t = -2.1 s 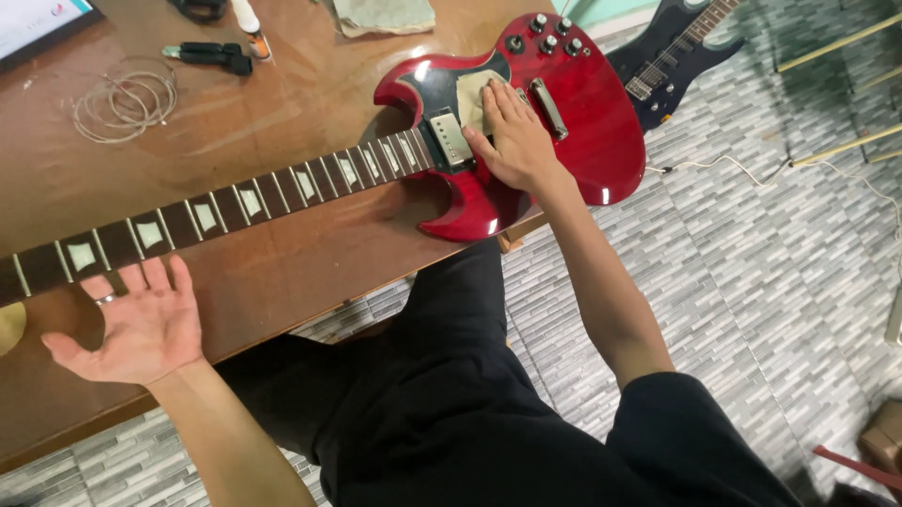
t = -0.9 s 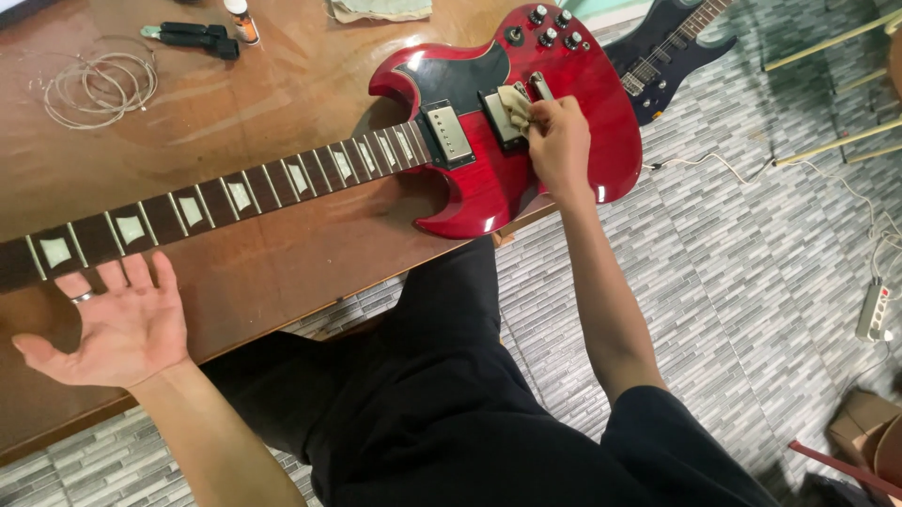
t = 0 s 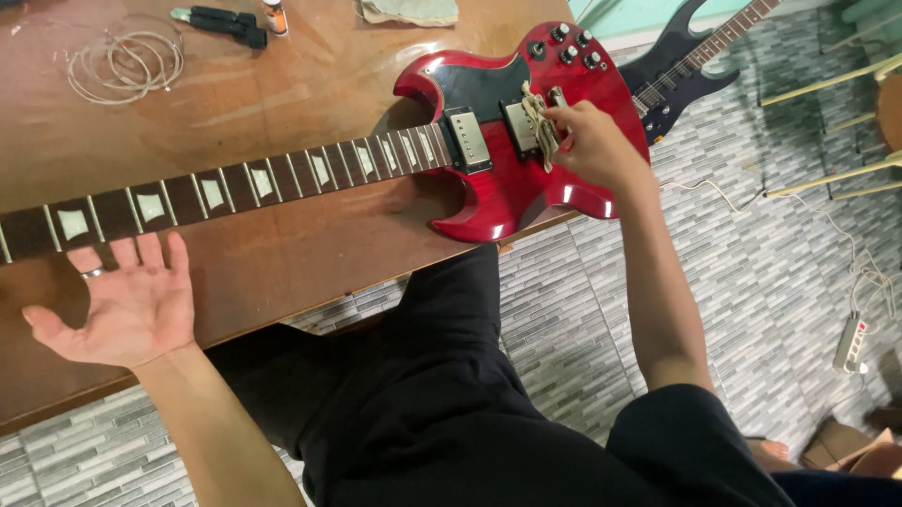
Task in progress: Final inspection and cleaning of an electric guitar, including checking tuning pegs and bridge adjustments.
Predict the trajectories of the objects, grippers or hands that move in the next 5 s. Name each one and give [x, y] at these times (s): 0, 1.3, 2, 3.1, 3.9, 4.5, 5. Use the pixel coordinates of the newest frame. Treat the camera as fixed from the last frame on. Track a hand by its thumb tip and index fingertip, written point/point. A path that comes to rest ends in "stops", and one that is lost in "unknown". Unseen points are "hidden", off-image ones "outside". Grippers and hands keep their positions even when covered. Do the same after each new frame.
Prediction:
small beige cleaning cloth: [540, 124] [525, 101] [529, 106] [552, 103] [565, 132] [557, 114] [576, 146]
right hand: [553, 154]/[543, 116] [541, 111]/[523, 108] [544, 110]/[534, 116] [567, 86]/[557, 73] [549, 128]/[553, 135] [539, 108]/[542, 104] [556, 104]/[552, 126]

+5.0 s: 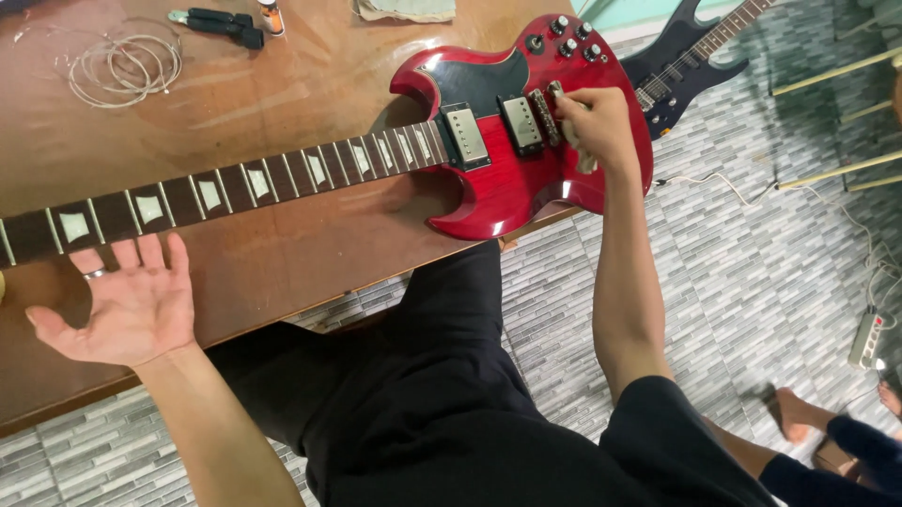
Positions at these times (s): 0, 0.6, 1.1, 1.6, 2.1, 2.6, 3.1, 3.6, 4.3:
small beige cleaning cloth: [576, 144] [577, 147] [563, 127] [566, 136] [574, 143] [573, 153] stops
right hand: [556, 101]/[553, 123] [542, 123]/[551, 125] [540, 111]/[543, 114] [543, 111]/[544, 118] [554, 106]/[552, 99] [559, 149]/[559, 141] [555, 146]/[558, 138] [556, 145]/[561, 141] [552, 148]/[556, 147]

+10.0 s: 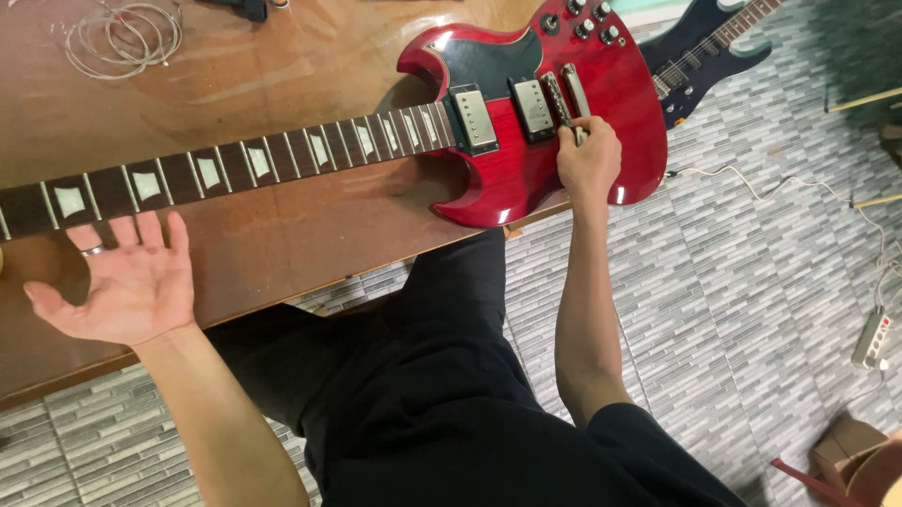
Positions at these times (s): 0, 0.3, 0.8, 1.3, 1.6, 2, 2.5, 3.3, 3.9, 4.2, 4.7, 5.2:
small beige cleaning cloth: [579, 135] [580, 136] [582, 136] [586, 141] [579, 134] [591, 140] [556, 97] [483, 116] outside stops
left hand: [31, 291]/[80, 235] [32, 293]/[89, 243] [32, 293]/[87, 243] [33, 292]/[86, 240] [36, 293]/[87, 238] [36, 293]/[89, 243] [37, 292]/[79, 240] [59, 289]/[84, 246] [91, 259]/[85, 245] [143, 232]/[149, 224] [295, 186]/[234, 137] [211, 198]/[123, 171]
right hand: [564, 127]/[570, 124] [562, 125]/[571, 125] [561, 126]/[570, 124] [568, 130]/[569, 125] [562, 123]/[569, 128] [576, 113]/[579, 115] [574, 100]/[557, 92] [497, 69]/[488, 71] [483, 143]/[483, 131] [513, 177]/[536, 147] [508, 154]/[538, 113] [490, 153]/[521, 116]

